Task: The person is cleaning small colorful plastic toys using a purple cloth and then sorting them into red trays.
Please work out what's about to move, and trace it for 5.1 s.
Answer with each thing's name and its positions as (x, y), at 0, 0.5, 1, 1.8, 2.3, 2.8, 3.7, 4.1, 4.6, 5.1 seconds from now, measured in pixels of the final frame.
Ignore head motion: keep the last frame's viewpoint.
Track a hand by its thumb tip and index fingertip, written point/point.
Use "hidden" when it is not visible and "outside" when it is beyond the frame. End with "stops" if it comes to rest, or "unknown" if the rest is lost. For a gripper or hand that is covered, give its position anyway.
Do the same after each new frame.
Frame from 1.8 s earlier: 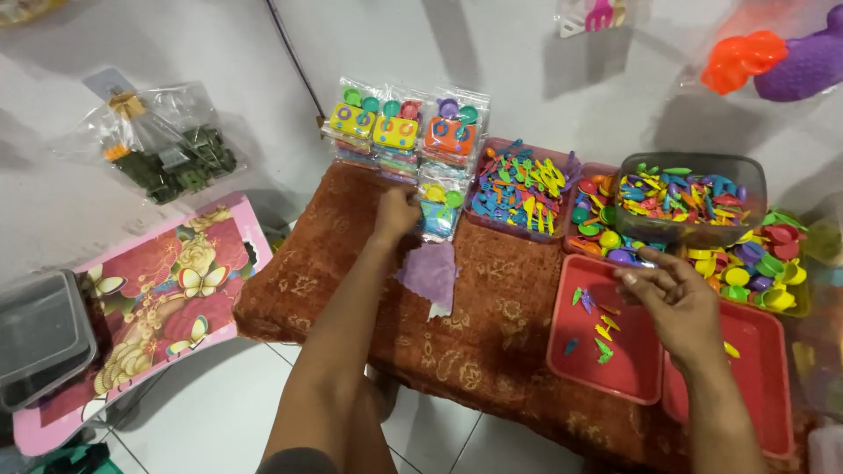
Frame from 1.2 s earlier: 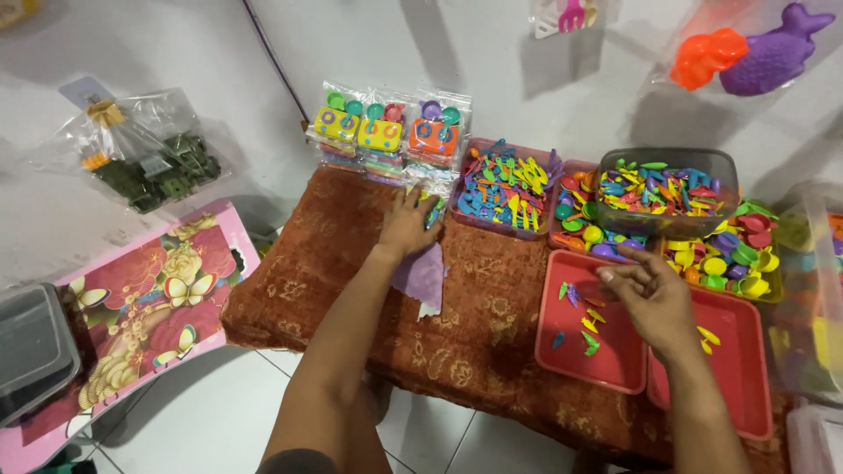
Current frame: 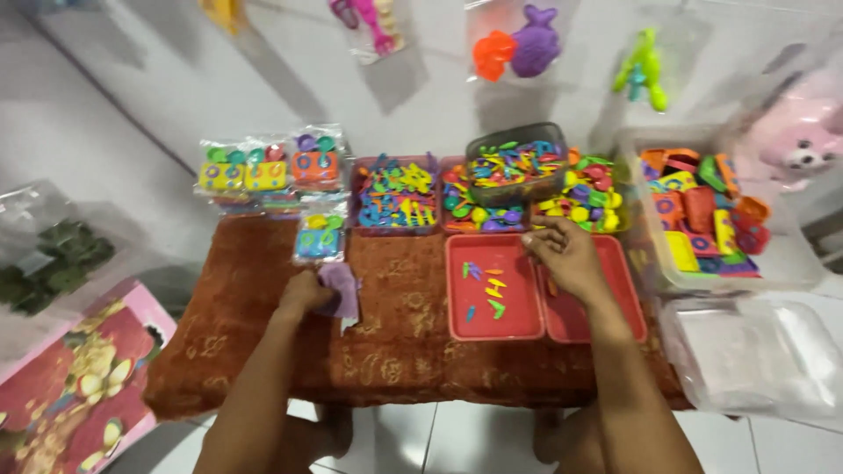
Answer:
purple cloth: (340, 290) (365, 261) (395, 267) (370, 240) (426, 239) (411, 237) (403, 243) (389, 255) (396, 258) (401, 251)
yellow toy stove: (681, 252) (681, 252) (640, 220) (344, 258) (352, 262) (353, 272) (328, 263) (329, 263) (323, 259) (328, 266)
left hand: (333, 291)/(321, 293) (338, 261)/(337, 258) (381, 271)/(388, 255) (387, 240)/(386, 243) (414, 250)/(361, 225) (391, 255)/(408, 233) (352, 232)/(379, 218) (346, 238)/(374, 226) (366, 236)/(380, 220) (383, 231)/(405, 233)
right hand: (526, 242)/(533, 221) (642, 198)/(651, 195) (645, 229)/(656, 223) (433, 241)/(472, 204) (437, 249)/(441, 255) (401, 274)/(409, 274) (404, 271)/(402, 282) (386, 283)/(393, 294) (393, 290)/(397, 295) (392, 288)/(401, 277)

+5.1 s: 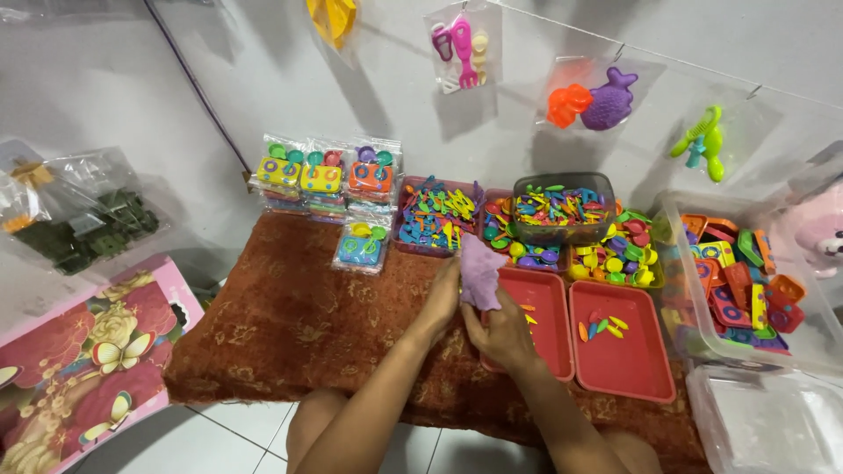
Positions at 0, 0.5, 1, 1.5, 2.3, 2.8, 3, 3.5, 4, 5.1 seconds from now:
purple cloth: (479, 273) (479, 278) (490, 263) (482, 263) (472, 273) (460, 276) (472, 273) (473, 270) (472, 271) (481, 264)
yellow toy stove: (454, 276) (459, 283) (465, 284) (455, 278) (459, 295) (433, 274) (440, 278) (442, 276) (439, 268) (457, 283)
left hand: (466, 250)/(481, 256) (454, 253)/(465, 254) (458, 253)/(483, 261) (436, 246)/(468, 253) (447, 240)/(460, 245) (406, 245)/(438, 246) (404, 247)/(446, 254) (407, 242)/(450, 250) (407, 243)/(439, 239) (445, 249)/(466, 258)
right hand: (460, 306)/(471, 297) (459, 303)/(465, 314) (477, 286)/(484, 317) (466, 288)/(476, 317) (460, 298)/(476, 327) (449, 307)/(464, 333) (465, 295)/(476, 325) (458, 295)/(470, 324) (455, 297)/(464, 323) (475, 291)/(478, 315)

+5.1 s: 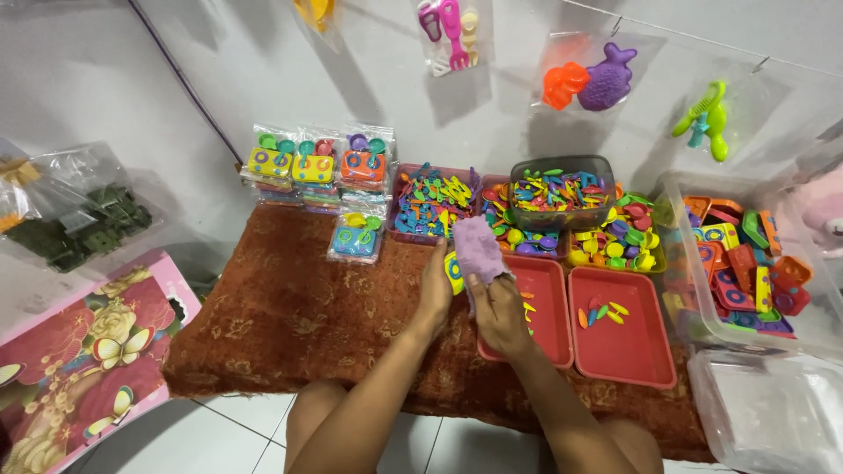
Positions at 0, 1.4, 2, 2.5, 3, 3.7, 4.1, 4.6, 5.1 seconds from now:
purple cloth: (478, 252) (476, 254) (479, 249) (486, 247) (477, 251) (482, 248) (485, 248) (468, 257) (460, 267)
yellow toy stove: (454, 271) (454, 274) (453, 266) (460, 268) (448, 264) (461, 272) (456, 265) (445, 267) (444, 286)
left hand: (441, 237)/(463, 246) (429, 245)/(454, 250) (425, 240)/(462, 245) (433, 239)/(467, 241) (422, 237)/(455, 237) (440, 240)/(468, 240) (435, 239)/(464, 239) (417, 237)/(454, 238) (418, 225)/(447, 240)
right hand: (472, 280)/(475, 303) (470, 280)/(475, 299) (472, 282)/(482, 307) (477, 270)/(481, 295) (471, 279)/(478, 302) (475, 274)/(480, 302) (481, 272)/(486, 300) (460, 290)/(473, 312) (450, 305)/(470, 319)

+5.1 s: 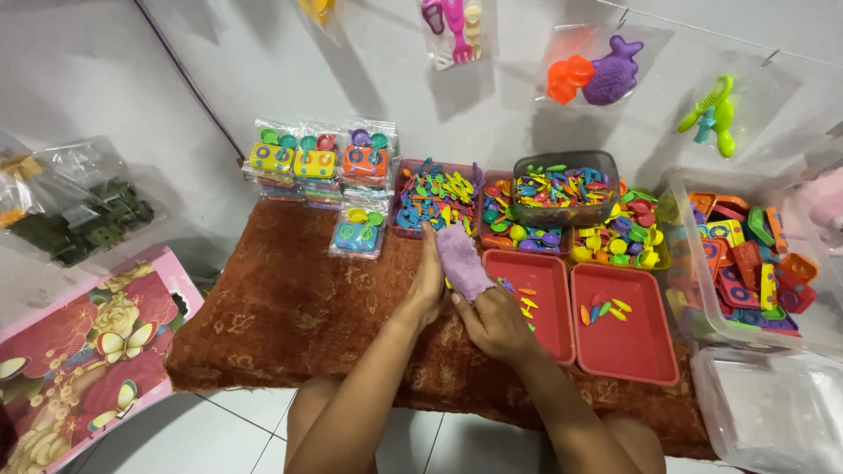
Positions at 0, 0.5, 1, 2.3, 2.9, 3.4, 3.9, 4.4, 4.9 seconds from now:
purple cloth: (462, 262) (466, 267) (486, 250) (494, 254) (512, 252) (507, 242) (507, 244) (482, 251) (482, 249)
yellow toy stove: (447, 280) (456, 272) (467, 263) (469, 263) (480, 263) (482, 260) (485, 276) (457, 260) (457, 260)
left hand: (421, 219)/(449, 234) (425, 221)/(454, 237) (461, 227)/(475, 238) (479, 278)/(474, 229) (489, 278)/(486, 229) (486, 261)/(487, 231) (483, 255)/(497, 267) (437, 234)/(458, 252) (441, 237)/(458, 252)
right hand: (453, 299)/(472, 314) (450, 292)/(468, 309) (486, 284)/(492, 297) (486, 280)/(487, 296) (494, 258)/(497, 274) (496, 255)/(490, 288) (507, 260)/(486, 283) (480, 273)/(476, 294) (471, 265)/(469, 302)

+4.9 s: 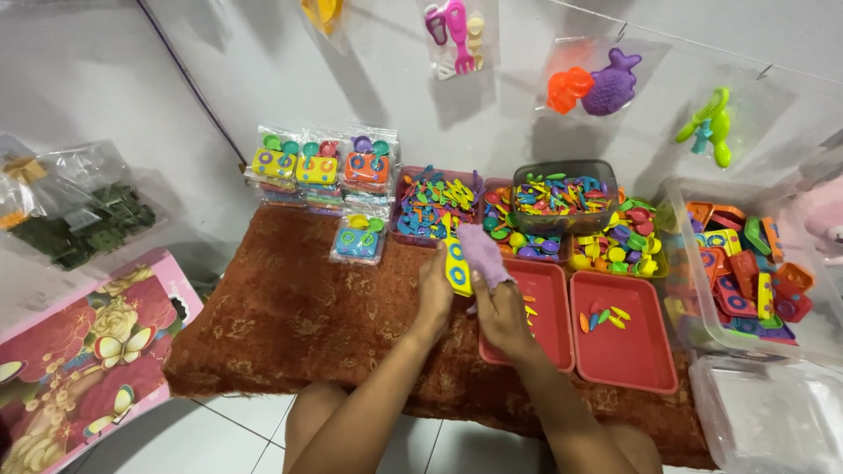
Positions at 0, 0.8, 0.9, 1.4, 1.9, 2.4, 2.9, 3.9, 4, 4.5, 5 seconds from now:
purple cloth: (482, 257) (462, 271) (467, 270) (465, 268) (488, 263) (480, 283) (457, 275) (451, 283) stops
yellow toy stove: (457, 267) (436, 265) (440, 267) (440, 272) (460, 284) (439, 263) (437, 272) (450, 259) (449, 260) (446, 264) (438, 275)
left hand: (441, 244)/(458, 259) (408, 238)/(445, 247) (411, 235)/(451, 247) (409, 235)/(446, 239) (445, 233)/(473, 251) (402, 232)/(444, 231) (421, 234)/(460, 239) (409, 232)/(458, 237) (413, 231)/(462, 239) (410, 227)/(458, 247) (401, 234)/(455, 237)
right hand: (472, 273)/(470, 310) (445, 292)/(466, 322) (448, 281)/(469, 315) (447, 290)/(460, 309) (500, 269)/(485, 280) (499, 274)/(487, 269) (439, 294)/(446, 320) (431, 301)/(443, 307) (435, 310)/(458, 319) (451, 307)/(454, 302) (442, 305)/(442, 294)

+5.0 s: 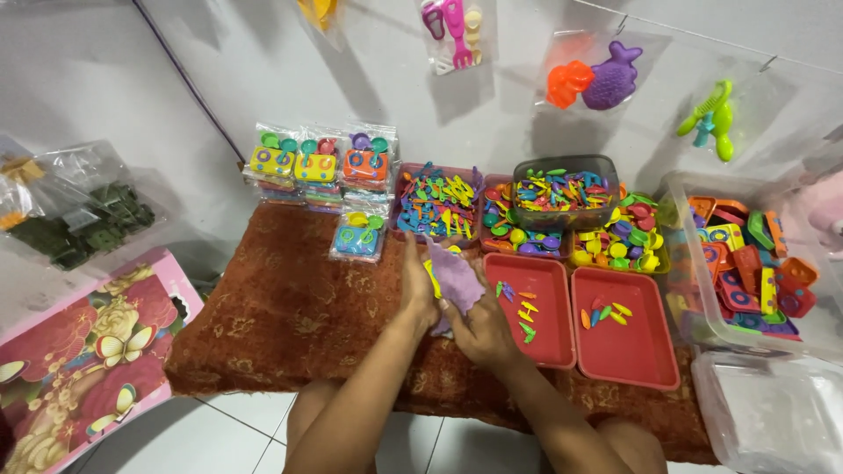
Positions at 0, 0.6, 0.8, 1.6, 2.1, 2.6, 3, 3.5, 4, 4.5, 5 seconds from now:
purple cloth: (454, 279) (458, 279) (456, 280) (462, 278) (453, 277) (467, 276) (472, 269) (471, 270) (471, 268) (487, 261) (465, 277)
left hand: (401, 231)/(456, 234) (397, 232)/(453, 232) (401, 236)/(453, 237) (423, 235)/(453, 236) (401, 239)/(439, 230) (398, 233)/(453, 229) (423, 235)/(450, 244) (399, 236)/(446, 242) (412, 229)/(453, 237) (412, 231)/(459, 249) (410, 230)/(455, 244)
right hand: (442, 302)/(442, 292) (452, 297)/(445, 277) (448, 300)/(442, 281) (454, 289)/(446, 291) (450, 287)/(448, 313) (459, 281)/(454, 272) (466, 277)/(459, 267) (462, 282)/(456, 281) (468, 279)/(458, 271) (482, 269)/(476, 267) (455, 290)/(453, 287)

